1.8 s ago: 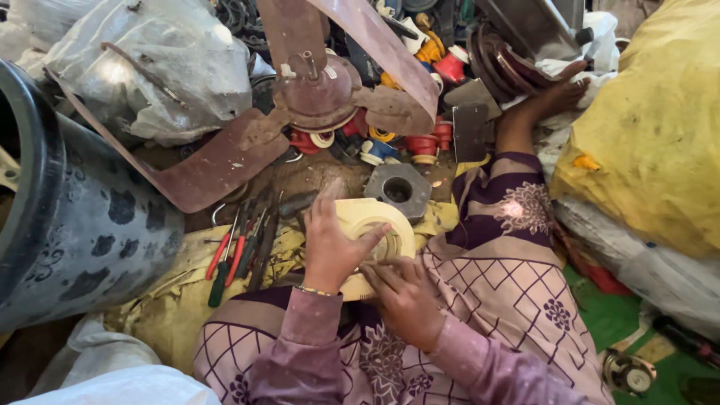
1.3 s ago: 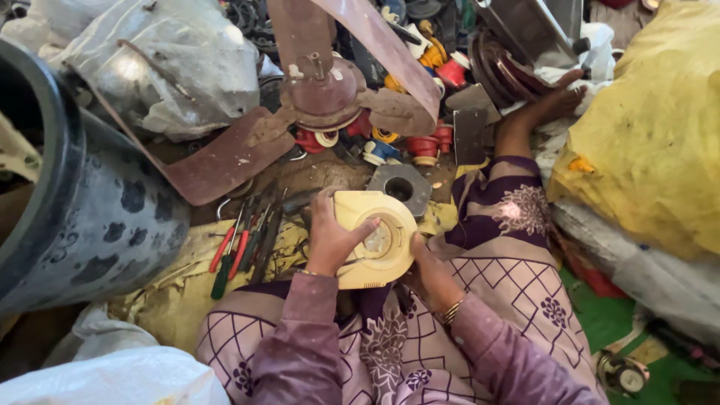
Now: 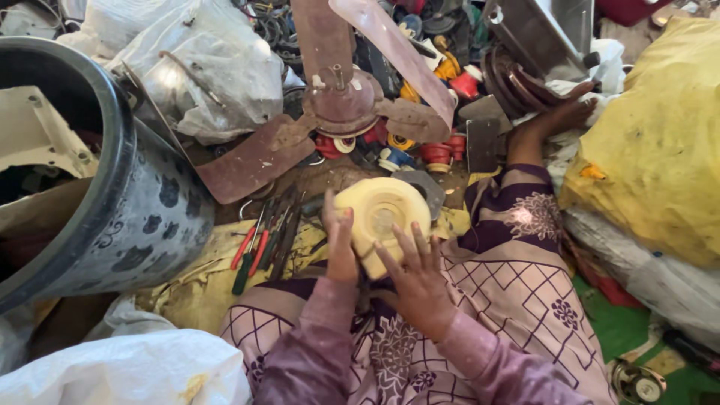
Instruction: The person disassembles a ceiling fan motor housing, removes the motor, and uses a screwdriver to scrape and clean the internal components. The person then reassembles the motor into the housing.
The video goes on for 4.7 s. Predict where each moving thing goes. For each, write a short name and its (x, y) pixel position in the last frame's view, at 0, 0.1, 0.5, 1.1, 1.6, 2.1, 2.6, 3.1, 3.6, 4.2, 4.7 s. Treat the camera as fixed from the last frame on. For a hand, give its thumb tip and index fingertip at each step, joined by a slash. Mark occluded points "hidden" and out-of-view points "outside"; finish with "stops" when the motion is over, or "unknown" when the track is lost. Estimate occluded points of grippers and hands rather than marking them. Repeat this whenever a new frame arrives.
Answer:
cream plastic motor housing: (384, 222) (400, 223) (433, 213) (426, 223) (451, 170) (432, 157) (436, 160) (419, 178) (422, 174) (435, 180) (436, 173)
metal electric motor: hidden hidden hidden (400, 262) (418, 200) (418, 196) (420, 197) (393, 212) (387, 204) (400, 207) (407, 201)
hammer with wooden handle: (315, 209) (315, 209) (315, 209) (315, 209) (315, 209) (315, 209) (315, 209) (315, 209) (315, 209) (315, 209) (381, 294)
left hand: (346, 213)/(333, 188) (361, 222)/(354, 189) (386, 224)/(365, 202) (400, 241)/(397, 215) (425, 228)/(372, 176) (413, 239)/(388, 187) (426, 217)/(394, 190) (369, 209)/(369, 211) (358, 208)/(362, 209) (382, 198)/(378, 211) (398, 195)/(387, 198)
right hand: (377, 291)/(383, 243) (392, 280)/(383, 240) (423, 258)/(458, 211) (410, 240)/(446, 207) (491, 171)/(522, 150) (482, 226)/(491, 207) (513, 240)/(515, 236) (559, 229)/(561, 229) (614, 257)/(619, 262) (354, 280)/(345, 271) (403, 283)/(399, 287)

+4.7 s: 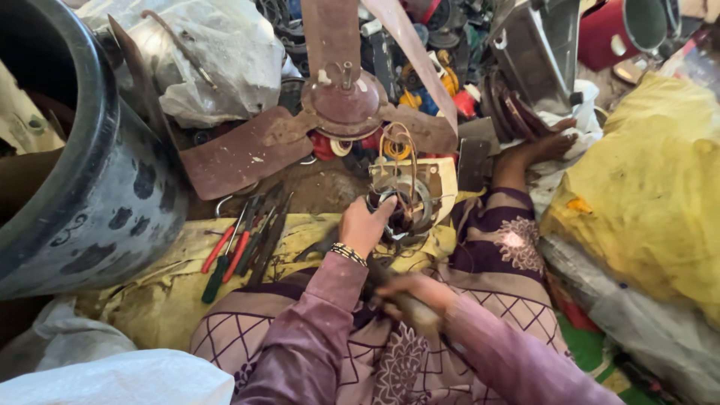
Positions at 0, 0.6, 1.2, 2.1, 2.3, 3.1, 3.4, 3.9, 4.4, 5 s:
cream plastic motor housing: (428, 183) (410, 181) (426, 163) (422, 165) (432, 176) (440, 180) (442, 158) (428, 147) (428, 147) (425, 154)
metal electric motor: (399, 207) (401, 205) (408, 198) (410, 201) (404, 203) (415, 206) (411, 210) (403, 215) (418, 261) (418, 261)
hammer with wooden handle: (394, 295) (516, 286) (470, 228) (494, 239) (509, 281) (651, 283) (450, 218) (494, 257) (462, 290) (462, 272)
left hand: (393, 201)/(379, 202) (413, 220)/(388, 186) (408, 223)/(422, 189) (417, 240)/(429, 208) (413, 218)/(387, 198) (415, 231)/(391, 192) (414, 238)/(399, 198) (386, 232)/(367, 200) (381, 219)/(346, 184) (429, 174)/(408, 148)
right hand: (387, 289)/(383, 293) (494, 339)/(505, 315) (471, 259)/(479, 277) (491, 276)/(495, 277) (499, 287)/(492, 306) (573, 319)/(552, 298) (461, 264)/(463, 270) (487, 287)/(485, 306) (457, 288)/(444, 303) (459, 276)/(439, 293)

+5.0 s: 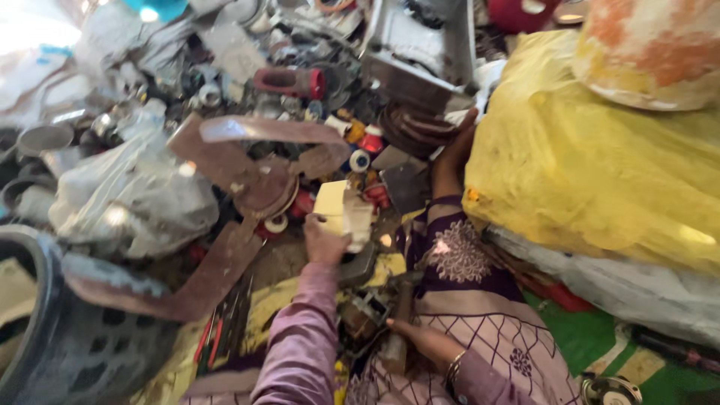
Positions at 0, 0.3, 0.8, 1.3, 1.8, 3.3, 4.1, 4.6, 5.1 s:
cream plastic motor housing: (343, 214) (321, 228) outside outside outside hidden hidden hidden hidden
hammer with wooden handle: (402, 315) (416, 329) (416, 315) (411, 326) (398, 325) (400, 322) (406, 332) (411, 336) (400, 349)
left hand: (347, 232)/(319, 218) (311, 237)/(275, 230) outside (176, 365)/(162, 336) (364, 349)/(336, 308) (347, 333)/(335, 313) (359, 328)/(344, 329) (365, 333)/(358, 314) (369, 337)/(390, 314)
right hand: (390, 323)/(387, 343) (425, 366)/(408, 315) (409, 315)/(412, 334) (409, 328)/(407, 338) (393, 330)/(393, 352) (398, 324)/(394, 341) (402, 332)/(401, 344) (403, 331)/(396, 340) (390, 348)/(393, 325)

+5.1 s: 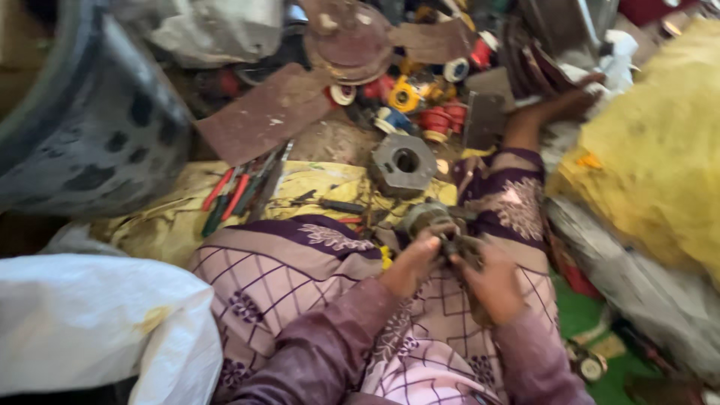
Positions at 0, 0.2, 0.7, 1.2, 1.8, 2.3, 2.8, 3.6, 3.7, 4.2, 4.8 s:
metal electric motor: (433, 228) (431, 228) (432, 227) (436, 228) (412, 241) (410, 240) (413, 220) (406, 198) (412, 199) (443, 225) (446, 221)
left hand: (436, 240)/(452, 226) (430, 240)/(449, 226) (422, 228)/(437, 217) (395, 217)/(392, 220) (423, 226)/(376, 204) (427, 232)/(382, 205) (412, 199)/(404, 194) (382, 189)/(395, 179) (396, 198)/(394, 172) (449, 251)/(437, 189) (448, 250)/(430, 185)
right hand: (452, 258)/(461, 238) (449, 259)/(458, 240) (450, 264)/(463, 237) (448, 256)/(462, 236) (466, 246)/(462, 237) (465, 241)/(461, 236) (468, 241)/(462, 237) (464, 240)/(460, 238) (473, 237)/(471, 232) (500, 237)/(462, 224) (519, 250)/(480, 214)

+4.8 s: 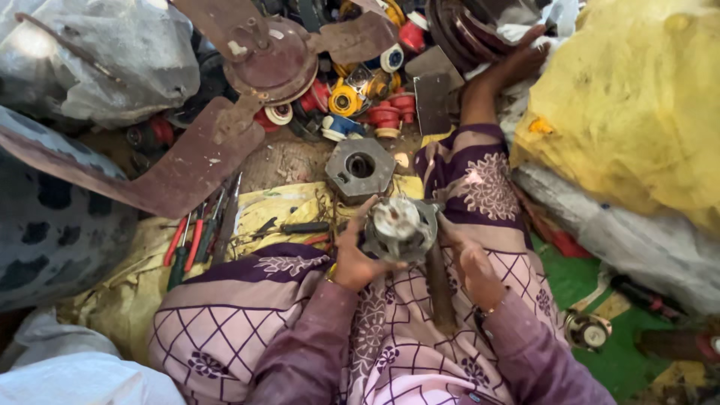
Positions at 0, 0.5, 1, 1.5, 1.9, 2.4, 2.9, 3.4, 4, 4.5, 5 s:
metal electric motor: (399, 230) (444, 265) (420, 254) (409, 248) (410, 246) (410, 246) (410, 245) (424, 246) (440, 254) (445, 254) (434, 253)
left hand: (408, 259)/(377, 196) (405, 242)/(429, 245) (385, 255)/(378, 251) (370, 255)/(369, 256) (370, 245)/(375, 261) (372, 257)/(371, 244) (370, 261)/(372, 240) (386, 246)/(383, 255) (407, 242)/(407, 256) (416, 246)/(408, 264) (398, 238)/(412, 248)
right hand: (475, 248)/(436, 213) (497, 229)/(436, 218) (477, 231)/(434, 236) (464, 220)/(424, 238) (463, 218)/(422, 229) (463, 219)/(425, 229) (463, 218)/(424, 229) (490, 220)/(440, 223) (505, 217)/(451, 223) (521, 217)/(457, 197) (520, 217)/(453, 198)

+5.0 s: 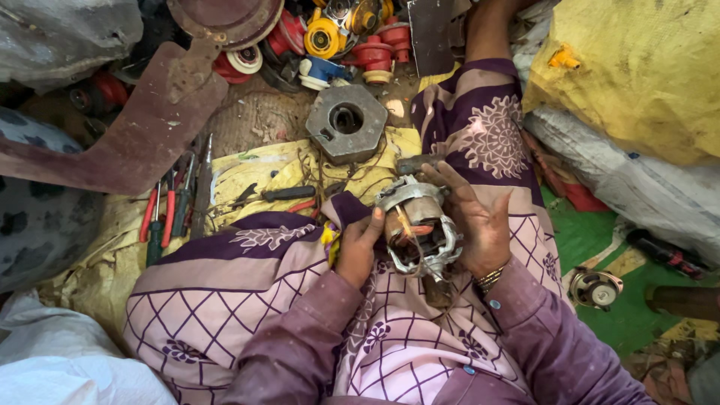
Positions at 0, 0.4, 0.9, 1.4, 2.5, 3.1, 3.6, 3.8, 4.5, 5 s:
metal electric motor: (416, 228) (417, 230) (411, 231) (411, 221) (427, 234) (423, 224) (354, 224) (298, 207) (393, 235) (390, 260)
left hand: (377, 211)/(396, 219) (381, 216)/(394, 220) (374, 212)/(390, 211) (385, 240)/(378, 210) (410, 269)/(364, 180) (396, 262)/(378, 186) (311, 199)/(340, 190) (250, 193)/(276, 177) (375, 210)/(382, 206) (391, 232)/(378, 206)
right hand: (515, 188)/(437, 163) (516, 191)/(438, 164) (517, 194)/(439, 162) (453, 201)/(421, 200) (423, 277)/(410, 205) (422, 269)/(429, 197) (391, 266)/(403, 193) (462, 192)/(467, 168) (448, 201)/(442, 193) (330, 218)/(324, 200)

